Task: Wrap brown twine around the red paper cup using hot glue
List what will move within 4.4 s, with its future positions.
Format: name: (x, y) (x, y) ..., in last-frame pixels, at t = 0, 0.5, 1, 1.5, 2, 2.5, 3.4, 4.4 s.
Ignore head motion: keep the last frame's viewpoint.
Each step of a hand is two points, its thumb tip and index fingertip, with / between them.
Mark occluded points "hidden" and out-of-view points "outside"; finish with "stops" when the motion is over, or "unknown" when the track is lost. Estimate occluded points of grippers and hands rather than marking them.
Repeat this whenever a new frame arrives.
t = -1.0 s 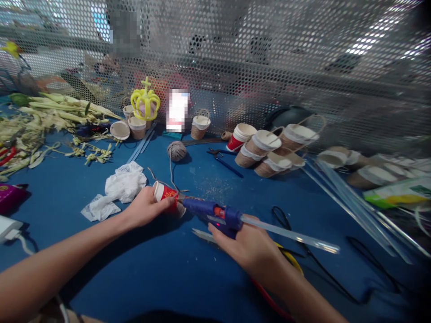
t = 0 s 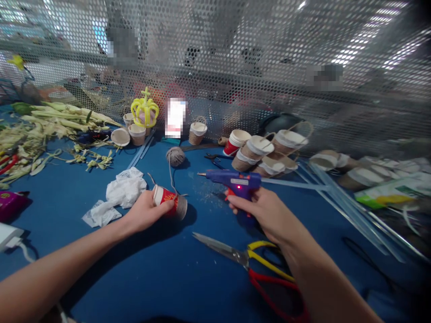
red paper cup: (170, 203) (170, 204) (173, 209) (175, 216) (178, 224) (178, 225) (178, 223) (168, 202)
blue hot glue gun: (236, 182) (215, 175) (214, 183) stops
brown twine strand: (171, 178) (171, 178) (171, 178) (195, 184) (196, 187) (193, 187) (185, 192) (176, 171)
left hand: (174, 200)/(167, 208) (174, 206)/(168, 212) (178, 213)/(170, 219) (179, 210)/(173, 216) (182, 219)/(173, 227) (184, 223)/(174, 231) (182, 229)/(170, 236) (168, 189)/(173, 192)
right hand: (226, 194)/(227, 192) (214, 179)/(215, 177) (192, 183)/(187, 196) (189, 187)/(185, 193) (194, 186)/(188, 192) (191, 187)/(188, 196) (183, 196)/(181, 205) (190, 184)/(187, 189)

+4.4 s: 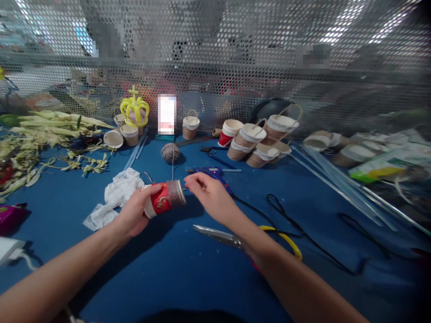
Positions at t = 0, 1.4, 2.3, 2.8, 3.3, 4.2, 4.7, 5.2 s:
red paper cup: (165, 198) (164, 194) (163, 195) (156, 192) (158, 197) (174, 215) stops
blue hot glue gun: (211, 174) (211, 174) (211, 174) (211, 174) (211, 174) (203, 172) (213, 165) (229, 188)
left hand: (164, 185)/(170, 188) (163, 188)/(167, 186) (165, 189)/(168, 188) (155, 176)/(161, 184) (163, 187)/(163, 193) (180, 206)/(173, 219) (179, 200)/(175, 209) (176, 197)/(172, 207)
right hand: (186, 179)/(183, 184) (179, 195)/(178, 188) (179, 194)/(182, 193) (175, 202)/(176, 206) (172, 208)/(176, 210) (198, 170)/(197, 177) (218, 179)/(218, 173) (213, 213)/(217, 218)

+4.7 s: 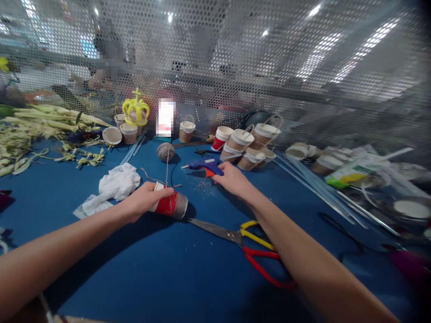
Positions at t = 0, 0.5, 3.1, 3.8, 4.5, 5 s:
blue hot glue gun: (208, 167) (223, 183) (222, 205) (222, 203) (221, 202) (221, 207)
right hand: (213, 176)/(213, 171) (211, 197)/(214, 204) (210, 209)/(210, 215) (213, 206)/(212, 213) stops

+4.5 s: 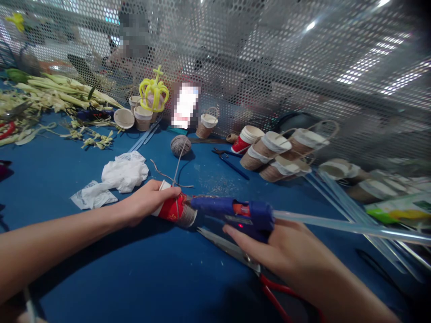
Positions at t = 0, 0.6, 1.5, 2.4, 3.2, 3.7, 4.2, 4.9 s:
red paper cup: (176, 206) (176, 206) (175, 206) (180, 210) (180, 210) (179, 209) (179, 209) (182, 213)
blue hot glue gun: (239, 214) (238, 220) (239, 219) (245, 206) (245, 206) (248, 213) (254, 200) (230, 175)
left hand: (184, 189)/(182, 203) (186, 189)/(184, 204) (186, 189)/(184, 204) (185, 198)/(178, 214) (186, 198)/(176, 215) (186, 199)/(177, 215) (186, 198)/(176, 215) (190, 201)/(177, 217)
right hand: (232, 221)/(226, 229) (233, 223)/(228, 233) (243, 232)/(231, 238) (232, 219)/(259, 245) (235, 220)/(253, 239) (234, 225)/(254, 242) (238, 220)/(263, 237) (227, 175)/(229, 183)

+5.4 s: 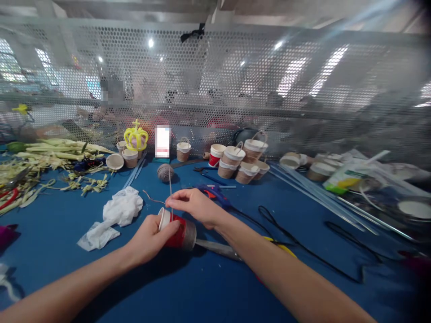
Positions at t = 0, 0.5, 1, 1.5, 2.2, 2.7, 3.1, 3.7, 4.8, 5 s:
red paper cup: (177, 231) (175, 224) (178, 232) (180, 235) (181, 235) (181, 234) (181, 235) (180, 235) (166, 209) (166, 210)
brown twine strand: (170, 197) (190, 193) (192, 196) (191, 198) (188, 202) (187, 205) (188, 207) (183, 209) (172, 187) (172, 187)
left hand: (180, 221)/(172, 237) (176, 214)/(178, 221) (179, 222)/(177, 232) (182, 226)/(182, 235) (183, 230)/(185, 241) (183, 232)/(186, 238) (183, 234)/(188, 241) (179, 229)/(177, 234) (162, 202)/(167, 200) (165, 202)/(169, 203)
right hand: (165, 203)/(165, 207) (189, 189)/(190, 197) (187, 190)/(190, 198) (188, 190)/(191, 199) (185, 199)/(188, 206) (184, 204)/(186, 212) (185, 206)/(188, 213) (180, 213)/(184, 221) (179, 208)/(178, 204) (182, 200)/(184, 206)

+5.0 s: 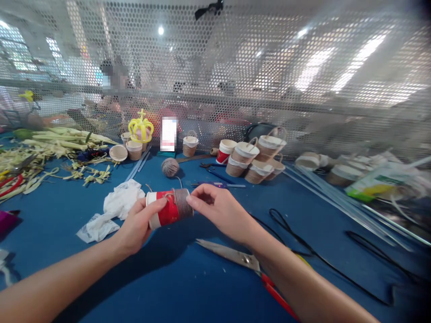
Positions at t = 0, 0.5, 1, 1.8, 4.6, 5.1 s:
red paper cup: (169, 207) (170, 211) (177, 227) (175, 220) (170, 220) (170, 221)
blue hot glue gun: (214, 186) (214, 186) (214, 186) (220, 179) hidden (224, 222)
left hand: (169, 198)/(172, 199) (172, 198)/(177, 201) (182, 217)/(179, 231) (178, 211)/(172, 230) (171, 203)/(173, 217) (173, 204)/(176, 217)
right hand: (187, 198)/(189, 204) (195, 218)/(200, 223) (189, 210)/(171, 212) (225, 191)/(223, 186) unknown

